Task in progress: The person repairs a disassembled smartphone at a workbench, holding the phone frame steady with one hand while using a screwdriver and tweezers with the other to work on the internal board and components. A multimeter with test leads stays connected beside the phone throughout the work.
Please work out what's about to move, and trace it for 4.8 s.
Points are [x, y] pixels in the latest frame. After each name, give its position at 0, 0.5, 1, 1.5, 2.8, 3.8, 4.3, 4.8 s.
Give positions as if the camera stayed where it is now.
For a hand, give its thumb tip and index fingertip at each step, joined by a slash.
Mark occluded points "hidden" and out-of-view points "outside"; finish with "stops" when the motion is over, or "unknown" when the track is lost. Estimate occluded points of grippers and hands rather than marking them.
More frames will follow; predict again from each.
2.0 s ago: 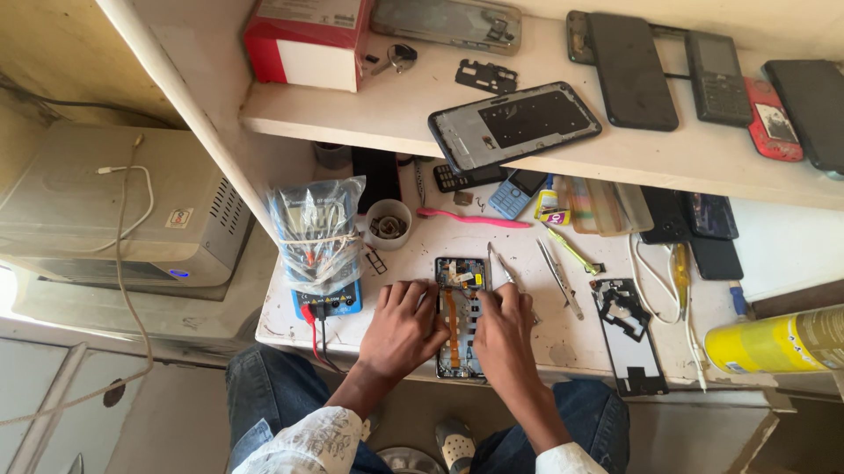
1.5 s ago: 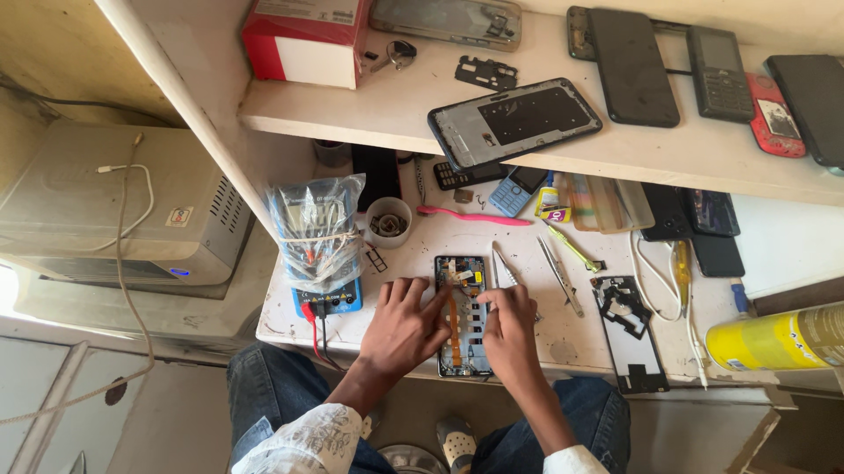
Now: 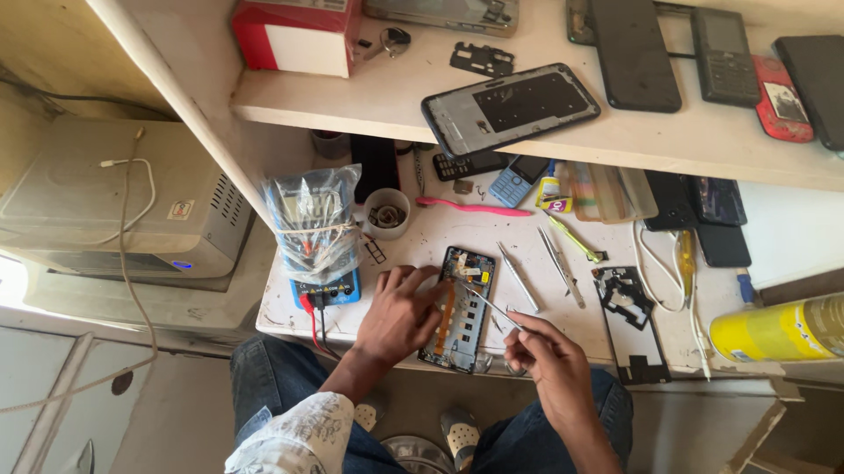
flat-tipped metal pry tool: [501, 313] [494, 314] [486, 321] [467, 328] [462, 324] stops
right hand: [527, 336]/[513, 317] [512, 334]/[498, 315] [503, 345]/[492, 321] [474, 362]/[473, 329] [458, 361]/[461, 330] stops

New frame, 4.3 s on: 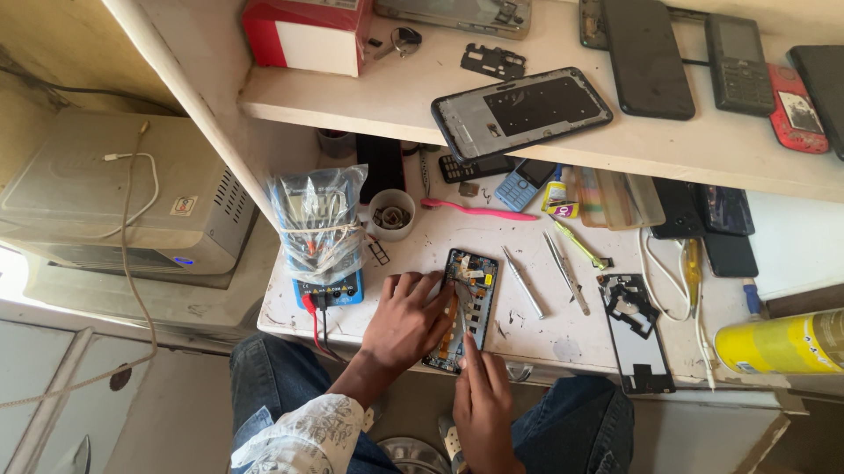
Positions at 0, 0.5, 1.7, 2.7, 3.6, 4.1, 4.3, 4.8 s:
flat-tipped metal pry tool: [466, 329] [465, 327] [469, 331] [500, 290] [455, 256] stops
right hand: [468, 372]/[469, 334] [464, 371]/[468, 333] [477, 376]/[476, 340] [489, 334]/[484, 305] [456, 283]/[455, 278] [456, 285]/[457, 281] [460, 278]/[455, 270] [457, 291]/[461, 282]

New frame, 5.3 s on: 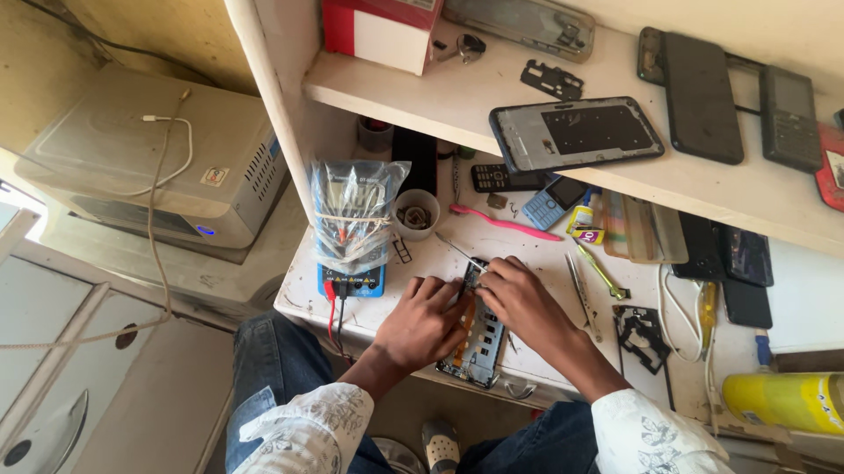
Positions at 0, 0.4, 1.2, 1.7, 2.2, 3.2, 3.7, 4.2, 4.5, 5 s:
flat-tipped metal pry tool: [477, 266] [476, 268] [473, 268] [475, 265] [506, 284] [531, 299] [521, 360] [545, 348] [553, 335] [558, 309]
right hand: [481, 296]/[483, 290] [479, 298]/[483, 292] [480, 299]/[481, 293] [484, 291]/[478, 283] [504, 309]/[499, 291] [530, 331]/[537, 307] [535, 399]/[533, 372] [544, 364]/[546, 336] [550, 347]/[546, 321] [585, 329]/[565, 310]

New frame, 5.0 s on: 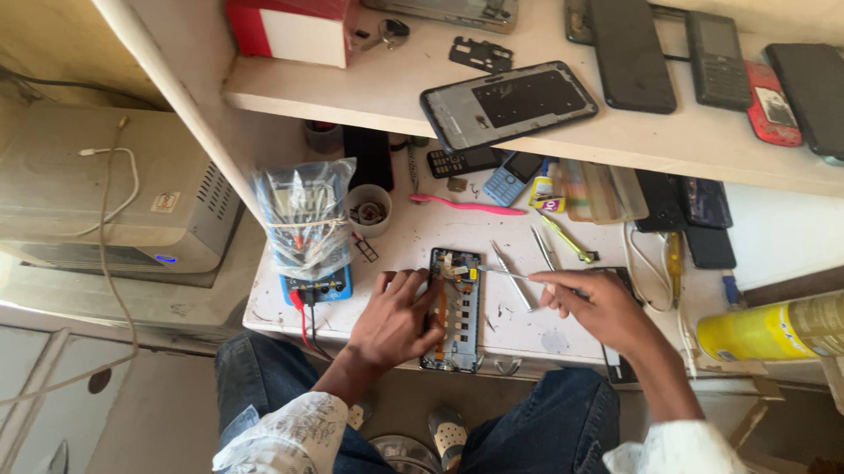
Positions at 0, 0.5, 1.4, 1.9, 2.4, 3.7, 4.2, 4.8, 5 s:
flat-tipped metal pry tool: [525, 278] [535, 272] [529, 265] [531, 269] [528, 268] [488, 246] [497, 256] stops
right hand: [553, 293]/[532, 278] [571, 290]/[540, 267] [565, 272]/[543, 263] [575, 287]/[543, 266] [556, 275]/[543, 265] [483, 256]/[478, 256] [493, 258]/[477, 260] stops

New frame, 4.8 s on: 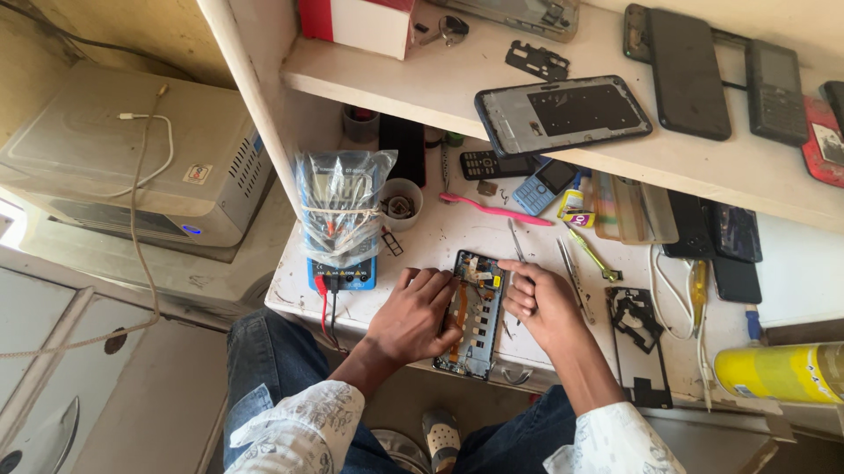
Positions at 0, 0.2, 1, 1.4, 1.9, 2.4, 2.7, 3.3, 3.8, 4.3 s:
flat-tipped metal pry tool: [522, 263] [526, 264] [526, 267] [547, 290] [548, 307] [552, 306] [552, 307] [551, 316] stops
right hand: [520, 268]/[503, 267] [521, 267]/[502, 265] [521, 267]/[503, 265] [552, 304]/[546, 303] [556, 318]/[551, 313] [554, 318]/[556, 315] [553, 320]/[557, 319] [549, 327]/[555, 323] stops

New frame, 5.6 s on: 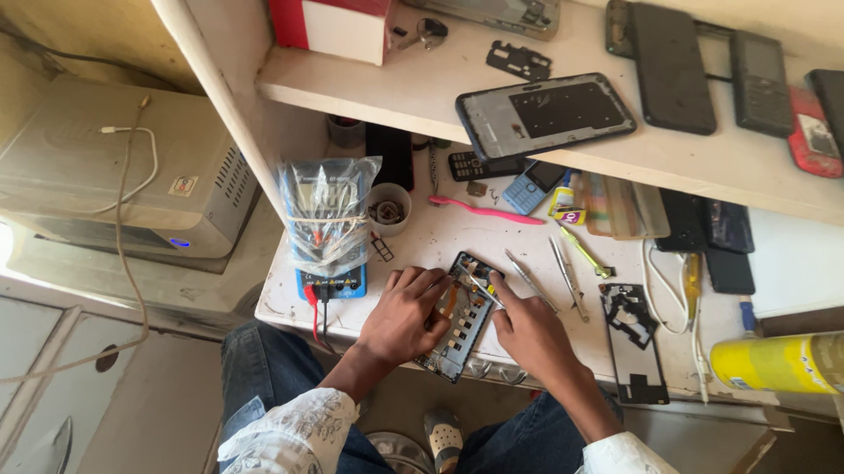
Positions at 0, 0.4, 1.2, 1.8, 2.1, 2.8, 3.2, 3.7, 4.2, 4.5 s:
opened smartphone frame with orange flex cable: [459, 316] [460, 319] [464, 322] [460, 323] [460, 323] [466, 301] [471, 307] [468, 298] [471, 295] [468, 289]
flat-tipped metal pry tool: [494, 299] [484, 299] [522, 294] [518, 282] [516, 280] [516, 287] [514, 286] [514, 291] stops
silver precision screwdriver: [529, 280] [529, 280] [529, 280] [529, 280] [529, 280] [529, 280] [529, 280] [530, 285] [549, 290] [569, 281]
left hand: [440, 319]/[447, 279] [441, 322]/[448, 281] [443, 318]/[451, 283] [421, 306]/[424, 279] [410, 375]/[403, 366] [454, 350]/[471, 366] [452, 315]/[445, 296] [455, 289]/[462, 262] [458, 284]/[462, 260] [455, 280]/[458, 253]
right hand: [499, 315]/[493, 274] [486, 314]/[483, 264] [522, 314]/[527, 289] [514, 312]/[512, 288] [513, 312]/[512, 292] [514, 315]/[512, 301] [514, 315]/[516, 300] [518, 310]/[526, 295] [558, 311]/[566, 301] [580, 315]/[587, 309]

